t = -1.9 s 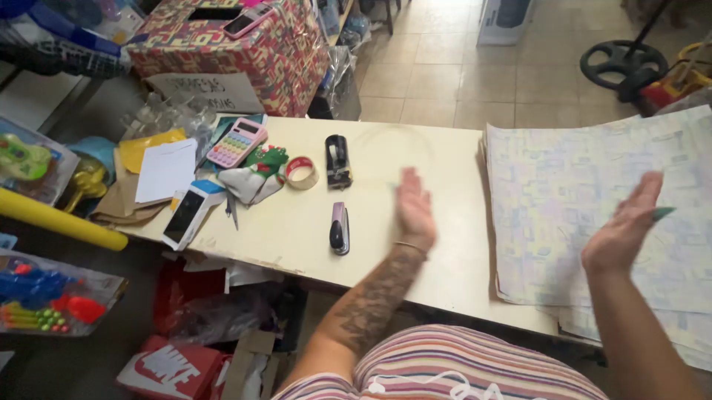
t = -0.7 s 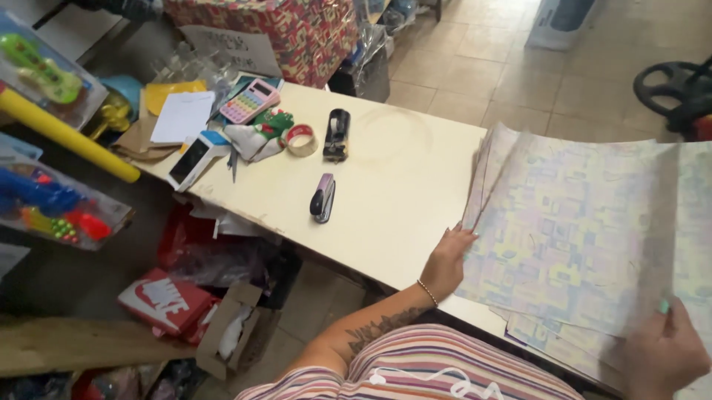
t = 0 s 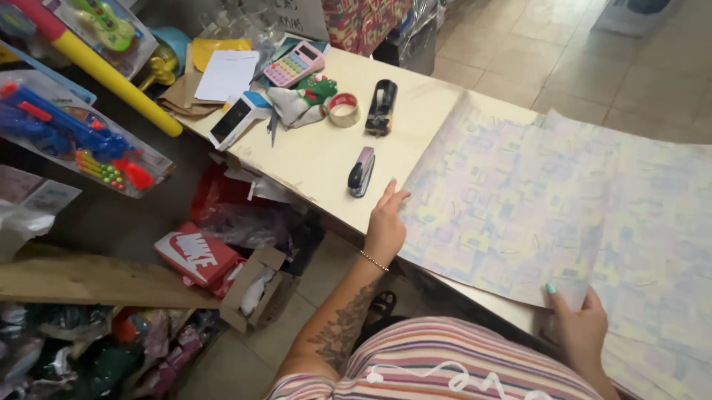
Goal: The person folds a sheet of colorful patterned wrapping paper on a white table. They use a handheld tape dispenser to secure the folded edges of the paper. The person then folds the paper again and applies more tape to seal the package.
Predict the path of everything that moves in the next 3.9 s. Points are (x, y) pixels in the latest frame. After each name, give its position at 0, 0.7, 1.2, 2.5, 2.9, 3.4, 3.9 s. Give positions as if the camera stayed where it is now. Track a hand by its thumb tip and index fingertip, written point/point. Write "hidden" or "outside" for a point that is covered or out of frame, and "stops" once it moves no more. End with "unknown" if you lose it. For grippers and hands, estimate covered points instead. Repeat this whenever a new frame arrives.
colorful patterned wrapping paper sheet: (506, 206) (489, 199) (485, 196) (479, 197) (478, 193) (470, 185) (469, 164)
left hand: (391, 219)/(411, 197) (414, 213)/(431, 198) (431, 227)/(446, 221) (432, 232)/(450, 208) (423, 212)/(433, 192) (420, 211)/(425, 183) (420, 206)/(423, 177)
right hand: (554, 291)/(573, 285) (449, 264)/(470, 231) (446, 268)/(446, 233) (427, 251)/(439, 222) (441, 244)/(439, 223) (415, 190)/(419, 164) (419, 164)/(413, 152)

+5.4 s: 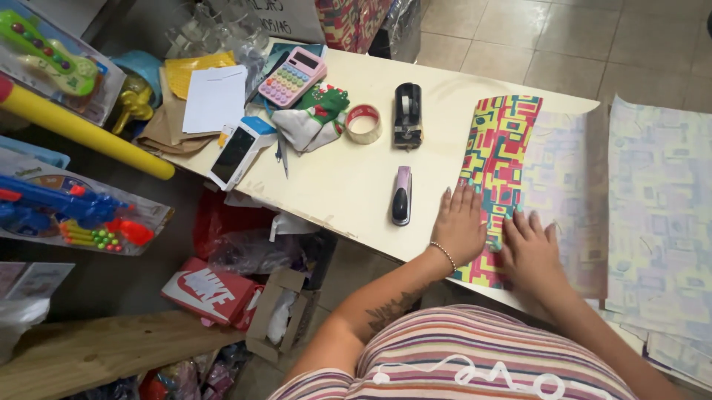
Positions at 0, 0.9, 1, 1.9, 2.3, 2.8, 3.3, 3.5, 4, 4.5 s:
colorful patterned wrapping paper sheet: (528, 194) (516, 189) (514, 194) (529, 199) (527, 201) (502, 192) stops
left hand: (486, 225)/(478, 195) (481, 225)/(472, 193) (482, 226)/(474, 193) (503, 233)/(475, 196) (485, 231)/(481, 189) (491, 235)/(500, 211) (504, 244)/(514, 220) stops
right hand: (499, 247)/(503, 217) (460, 122)/(451, 107) (456, 127)/(453, 105) (467, 319)/(452, 305) (576, 288)/(612, 262) (511, 276)/(507, 261) (501, 273)/(509, 248) (512, 234)/(514, 205) (496, 233)/(510, 195) (508, 217)/(527, 185)

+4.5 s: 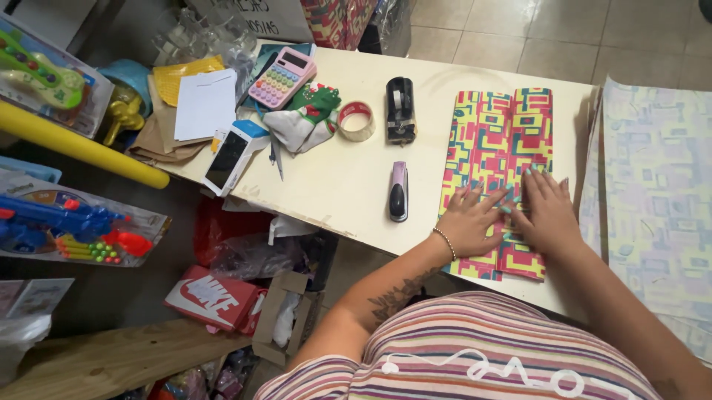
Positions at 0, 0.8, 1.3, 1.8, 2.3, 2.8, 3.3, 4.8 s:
left hand: (504, 234)/(510, 207) (509, 235)/(517, 202) (515, 242)/(521, 201) (510, 258)/(515, 209) (504, 263)/(510, 207) (498, 262)/(506, 207) (502, 265)/(508, 207) (472, 284)/(477, 286)
right hand: (506, 206)/(523, 173) (519, 156)/(533, 131) (522, 242)/(535, 212) (528, 303)/(530, 278) (528, 180)/(532, 179) (555, 101)/(538, 104) (522, 242)/(512, 250) (506, 303)/(504, 290)

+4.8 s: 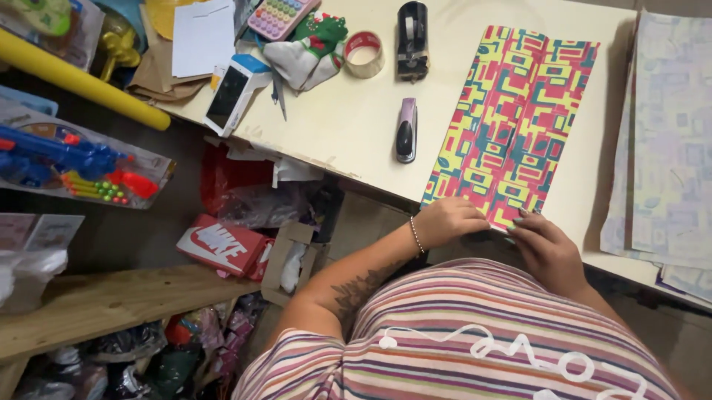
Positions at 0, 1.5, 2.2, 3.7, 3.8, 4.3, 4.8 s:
colorful patterned wrapping paper sheet: (513, 128) (505, 123) (502, 120) (531, 115) (528, 120) (518, 120) (517, 136)
left hand: (480, 224)/(486, 225) (448, 192)/(451, 172) (444, 198)/(434, 202) (480, 218)/(471, 188) (472, 218)/(460, 188) (455, 219)/(447, 196) (472, 221)/(478, 220)
right hand: (514, 243)/(514, 230) (495, 234)/(484, 216) (496, 237)/(485, 214) (500, 220)/(495, 200) (502, 226)/(499, 206) (513, 243)/(522, 222) (508, 249)/(519, 230)

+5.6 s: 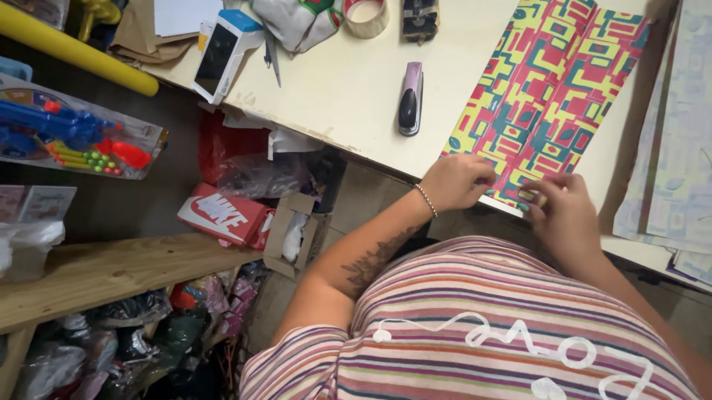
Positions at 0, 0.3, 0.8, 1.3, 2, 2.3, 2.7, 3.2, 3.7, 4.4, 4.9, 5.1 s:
colorful patterned wrapping paper sheet: (543, 102) (543, 102) (526, 93) (526, 88) (521, 94) (537, 87) (535, 88) (529, 97) (528, 100) (506, 73) (508, 87) (515, 82)
pink and black stapler: (411, 99) (411, 99) (411, 99) (411, 99) (411, 99) (411, 99) (411, 99) (411, 99) (411, 99) (411, 99) (563, 219) (508, 259)
left hand: (488, 184)/(490, 185) (487, 186)/(486, 182) (469, 182)/(465, 176) (458, 179)/(475, 178) (431, 195)/(440, 169) (445, 195)/(468, 188) (454, 199)/(470, 187) (451, 196)/(467, 191) (474, 203)/(486, 198) (476, 197)/(483, 194) (472, 208)/(481, 194) (476, 192)/(481, 189)
right hand: (528, 209)/(528, 187) (499, 222)/(490, 204) (497, 217)/(483, 191) (488, 222)/(486, 188) (476, 221)/(479, 182) (488, 203)/(482, 176) (500, 221)/(503, 187) (534, 236)/(548, 204) (540, 232)/(550, 204) (403, 108)/(380, 97) (600, 199)/(591, 204) (508, 261)/(527, 227)

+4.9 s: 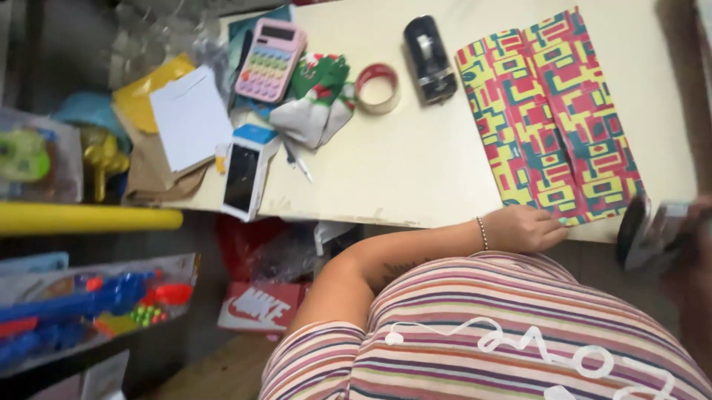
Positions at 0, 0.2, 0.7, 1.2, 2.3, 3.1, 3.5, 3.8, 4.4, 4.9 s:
colorful patterned wrapping paper sheet: (548, 124) (560, 121) (570, 136) (580, 153) (576, 126) (550, 115) (555, 113) (562, 101) (548, 103) (545, 100)
pink and black stapler: (651, 231) (618, 292) (595, 279) (586, 288) (604, 292) (611, 193) (644, 169) (646, 195) (570, 195) (541, 218)
left hand: (556, 249)/(563, 234) (562, 236)/(565, 231) (553, 254)/(562, 247) (564, 270)/(558, 265) (541, 225)/(544, 225) (535, 237)/(555, 220) (550, 237)/(563, 216) (573, 187)/(608, 177) (606, 187)/(629, 173) (603, 194)/(625, 173)
right hand: (702, 212)/(689, 216) (643, 307)/(634, 259) (580, 290)/(605, 260) (612, 254)/(578, 266) (587, 297)/(605, 285) (616, 210)/(633, 192) (651, 192)/(681, 164) (652, 220)/(680, 195) (595, 208)/(596, 195) (570, 228)/(565, 215)

